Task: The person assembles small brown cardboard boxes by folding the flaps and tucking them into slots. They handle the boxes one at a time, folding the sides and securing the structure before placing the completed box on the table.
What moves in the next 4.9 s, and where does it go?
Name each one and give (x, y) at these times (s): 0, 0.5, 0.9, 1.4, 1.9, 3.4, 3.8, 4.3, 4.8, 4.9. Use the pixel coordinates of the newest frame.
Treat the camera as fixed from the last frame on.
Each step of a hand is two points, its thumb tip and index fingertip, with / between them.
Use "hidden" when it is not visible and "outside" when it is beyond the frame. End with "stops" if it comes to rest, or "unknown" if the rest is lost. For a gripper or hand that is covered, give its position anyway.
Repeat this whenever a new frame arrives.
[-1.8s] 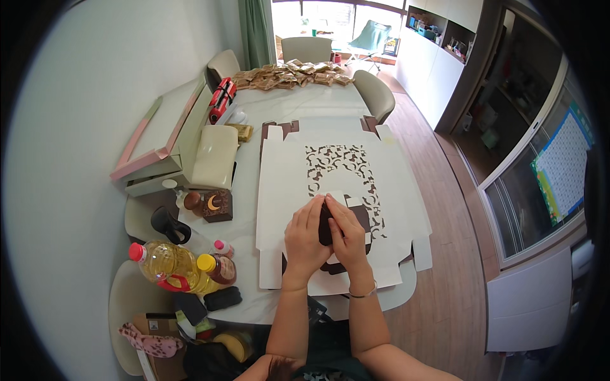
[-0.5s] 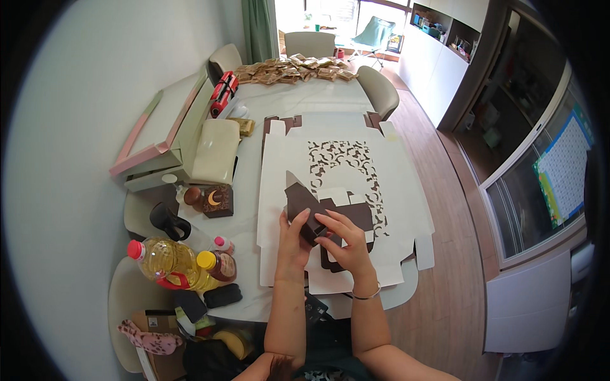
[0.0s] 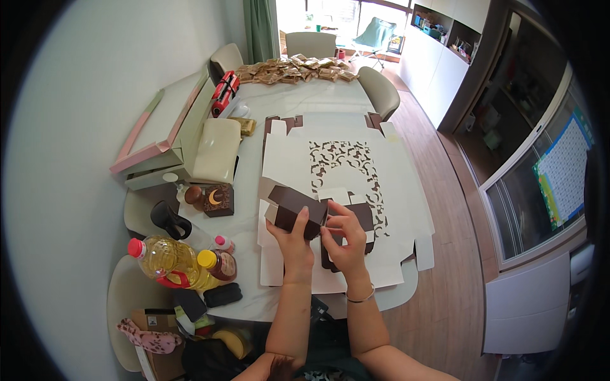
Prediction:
small brown cardboard box with crescent moon: (298, 211) (301, 209) (303, 204) (314, 219) (316, 222) (317, 216) (317, 216) (325, 218) stops
left hand: (304, 210)/(276, 206) (314, 213)/(271, 210) (314, 211)/(295, 199) (287, 205)/(314, 198) (290, 206)/(319, 203) (315, 221)/(300, 200) (320, 223)/(294, 196) (309, 217)/(302, 200) (313, 211)/(309, 205) (313, 212)/(310, 205)
right hand: (325, 227)/(329, 222) (328, 226)/(330, 224) (331, 223)/(336, 203) (330, 234)/(330, 210) (335, 231)/(331, 216) (322, 239)/(333, 208) (335, 229)/(332, 206) (337, 221)/(334, 207) (338, 217)/(329, 210) (337, 218)/(329, 211)

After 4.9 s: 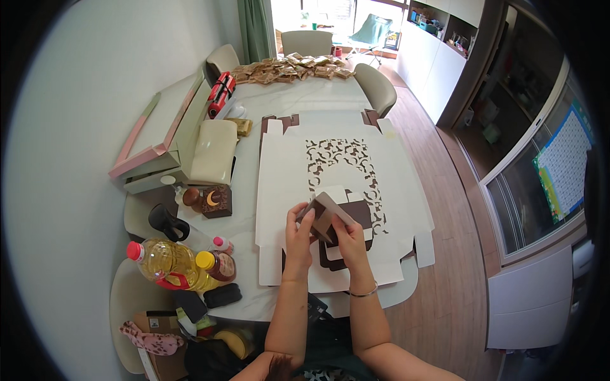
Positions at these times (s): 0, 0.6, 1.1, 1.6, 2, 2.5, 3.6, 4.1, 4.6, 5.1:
small brown cardboard box with crescent moon: (324, 219) (318, 208) (344, 225) (336, 222) (329, 216) (346, 239) (339, 231) (334, 233) (333, 234) (328, 235)
left hand: (309, 211)/(306, 204) (333, 223)/(298, 196) (348, 246)/(324, 198) (342, 227)/(313, 195) (332, 220)/(308, 197) (310, 218)/(316, 208) (332, 226)/(328, 212) (329, 226)/(327, 207) (327, 222)/(326, 207) (321, 220)/(321, 206)
right hand: (333, 216)/(325, 210) (346, 213)/(340, 207) (378, 208)/(373, 202) (368, 210)/(364, 205) (341, 220)/(350, 193) (355, 218)/(345, 215) (356, 211)/(348, 208) (354, 212)/(346, 207) (349, 213)/(343, 206) (340, 220)/(336, 208)

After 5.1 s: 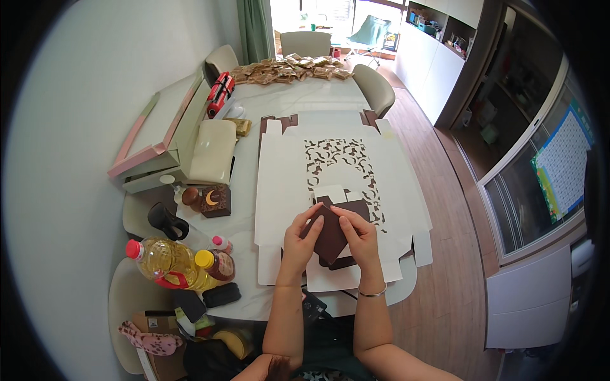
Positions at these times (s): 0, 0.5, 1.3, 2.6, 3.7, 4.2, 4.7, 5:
small brown cardboard box with crescent moon: (328, 233) (318, 230) (306, 227) (274, 197) (213, 194) stops
small brown folding cardboard box: (352, 211) (352, 211) (352, 211) (352, 211) (325, 214) (348, 208) (354, 207) (330, 214)
left hand: (320, 219)/(320, 205) (301, 212)/(313, 208) (294, 219)/(304, 213) (254, 215)/(253, 206) (313, 217)/(308, 207) (332, 221)/(321, 210) (327, 219)/(310, 207) (324, 218)/(293, 198)
right hand: (340, 219)/(335, 208) (312, 259)/(327, 200) (315, 252)/(326, 202) (296, 218)/(297, 174) (351, 193)/(359, 182) (355, 215)/(365, 207) (348, 215)/(355, 207) (329, 231)/(332, 218)

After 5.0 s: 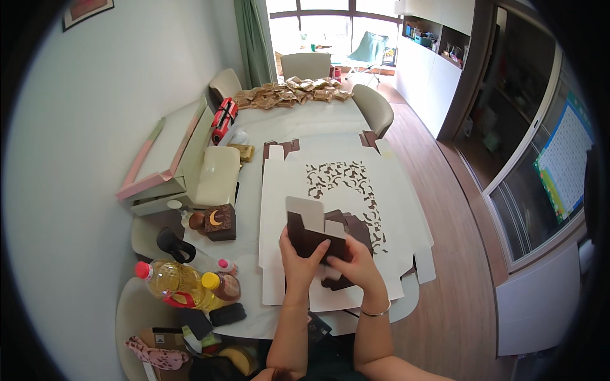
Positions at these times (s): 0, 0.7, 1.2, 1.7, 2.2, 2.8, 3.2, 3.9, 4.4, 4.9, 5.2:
small brown folding cardboard box: (317, 242) (332, 248) (327, 245) (329, 246) (334, 250) (332, 254) (336, 259) (335, 256) (336, 255) (334, 257) (342, 243)
left hand: (325, 240)/(294, 223) (348, 272)/(308, 218) (342, 258)/(307, 218) (326, 247)/(316, 228) (327, 250)/(313, 223) (322, 246)/(312, 230) (328, 249)/(323, 237) (321, 237)/(321, 230) (320, 234)/(323, 235) (318, 235)/(318, 229) (353, 272)/(322, 220)
right hand: (330, 253)/(332, 241) (339, 240)/(337, 238) (332, 253)/(333, 232) (341, 241)/(345, 224) (349, 238)/(351, 215) (346, 240)/(344, 230) (355, 230)/(353, 223) (340, 235)/(340, 234) (346, 225)/(338, 231) (343, 233)/(338, 227) (360, 224)/(357, 217)

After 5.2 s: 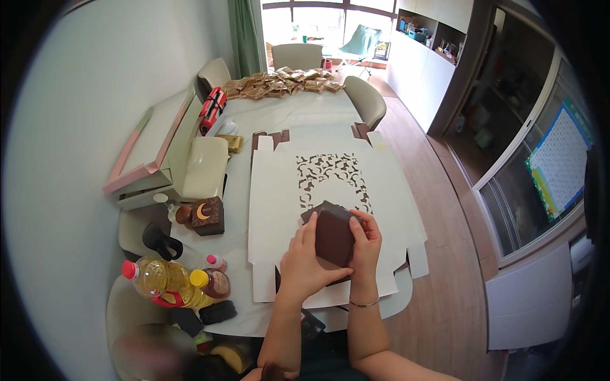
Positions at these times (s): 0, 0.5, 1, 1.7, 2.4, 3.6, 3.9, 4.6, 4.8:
small brown folding cardboard box: (334, 237) (327, 236) (325, 235) (318, 236) (313, 237) (312, 240) (301, 233) (320, 239) (325, 242)
left hand: (347, 268)/(314, 214) (330, 257)/(311, 210) (328, 254)/(308, 211) (322, 254)/(305, 214) (325, 253)/(300, 212) (328, 252)/(303, 219) (319, 244)/(285, 218) (309, 238)/(299, 217) (311, 240)/(307, 224)
right hand: (353, 218)/(350, 211) (346, 228)/(344, 214) (340, 229)/(340, 218) (330, 232)/(331, 229) (329, 235)/(330, 218) (320, 244)/(321, 228) (316, 251)/(330, 214) (343, 227)/(339, 230) (354, 222)/(351, 220)

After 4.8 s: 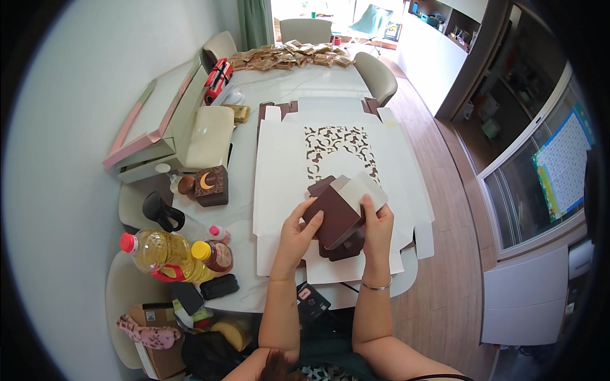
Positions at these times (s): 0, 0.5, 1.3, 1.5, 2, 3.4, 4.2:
small brown folding cardboard box: (334, 215) (334, 213) (335, 221) (331, 213) (333, 240) (335, 219) (328, 209)
left hand: (320, 212)/(316, 196) (319, 210)/(314, 194) (332, 231)/(320, 209) (329, 217)/(312, 188) (319, 212)/(316, 198) (341, 232)/(324, 196) (337, 227)/(321, 194)
right hand: (365, 196)/(361, 194) (355, 199)/(348, 194) (348, 208)/(354, 182) (344, 206)/(346, 189) (342, 204)/(335, 201) (350, 202)/(362, 183) (341, 205)/(339, 191)

